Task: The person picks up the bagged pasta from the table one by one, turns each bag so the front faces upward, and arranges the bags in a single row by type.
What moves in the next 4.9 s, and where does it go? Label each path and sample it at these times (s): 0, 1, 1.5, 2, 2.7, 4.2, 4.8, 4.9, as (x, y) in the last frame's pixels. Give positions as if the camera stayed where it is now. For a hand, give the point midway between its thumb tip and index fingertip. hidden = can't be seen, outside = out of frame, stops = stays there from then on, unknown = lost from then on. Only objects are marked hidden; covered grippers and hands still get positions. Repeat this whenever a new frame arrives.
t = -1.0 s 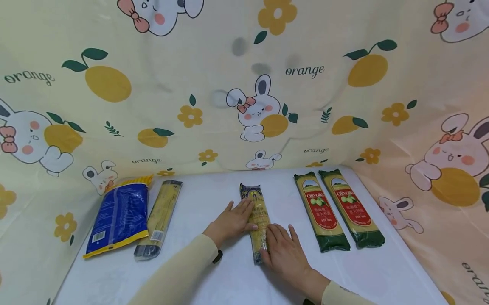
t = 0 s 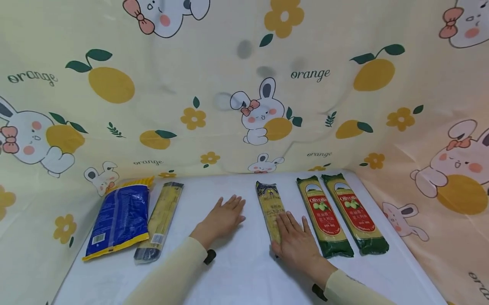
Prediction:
gold-lettered spaghetti bag with dark ends: (275, 217) (287, 215) stops
La Sicilia spaghetti bag with navy label: (161, 219) (163, 218) (166, 218) (170, 220) (215, 227) (229, 235) stops
left hand: (248, 208) (174, 208) (180, 208) (185, 209) (231, 217) (233, 223) stops
right hand: (279, 229) (290, 225) (291, 225) (291, 225) (290, 225) (290, 226) (244, 263) (244, 267)

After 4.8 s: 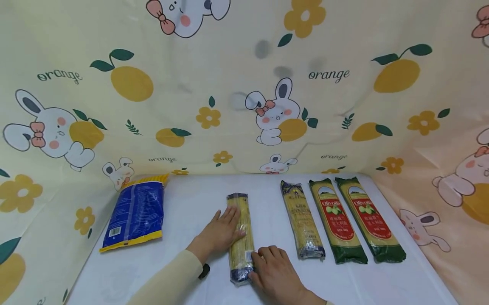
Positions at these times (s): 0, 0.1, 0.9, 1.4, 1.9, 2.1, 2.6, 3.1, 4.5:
La Sicilia spaghetti bag with navy label: (241, 236) (241, 238) (241, 237) (240, 238) (236, 237) (236, 236) (239, 236) (256, 218) (253, 235)
left hand: (246, 220) (247, 221) (251, 198) (245, 196) (237, 190) (238, 187) (244, 186) (242, 178) (243, 188)
right hand: (255, 264) (255, 267) (254, 276) (254, 276) (258, 279) (262, 279) (259, 283) (276, 270) (270, 273)

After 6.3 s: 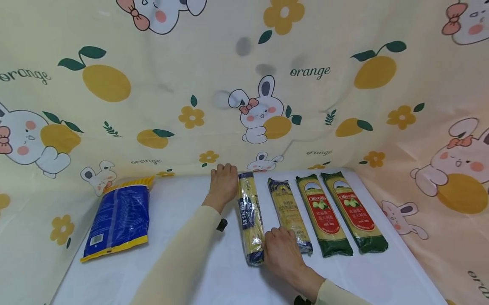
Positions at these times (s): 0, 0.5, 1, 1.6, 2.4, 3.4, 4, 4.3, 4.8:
blue and yellow orecchiette bag: (120, 218) (120, 218) (120, 218) (120, 218) (120, 218) (133, 219) (180, 232) (197, 235) (201, 237)
left hand: (237, 176) (247, 180) (258, 207) (261, 208) (210, 198) (136, 209) (183, 219) (200, 223) unknown
right hand: (271, 245) (277, 243) (260, 238) (263, 233) stops

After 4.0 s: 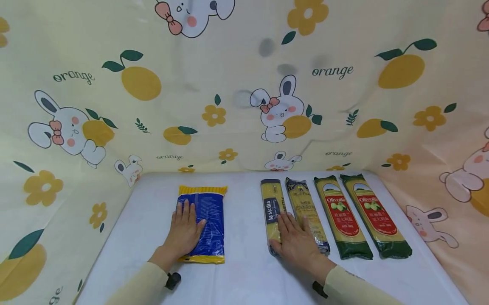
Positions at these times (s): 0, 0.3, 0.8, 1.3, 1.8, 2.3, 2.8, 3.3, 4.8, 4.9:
blue and yellow orecchiette bag: (201, 224) (216, 227) (220, 230) (223, 233) (222, 235) (224, 235) (225, 233) (245, 219) (238, 235) (233, 237)
left hand: (202, 213) (219, 217) unknown
right hand: (278, 227) (278, 227) (279, 228) (280, 228) (274, 242) (256, 270) (254, 266) (259, 261) (242, 269) (256, 260)

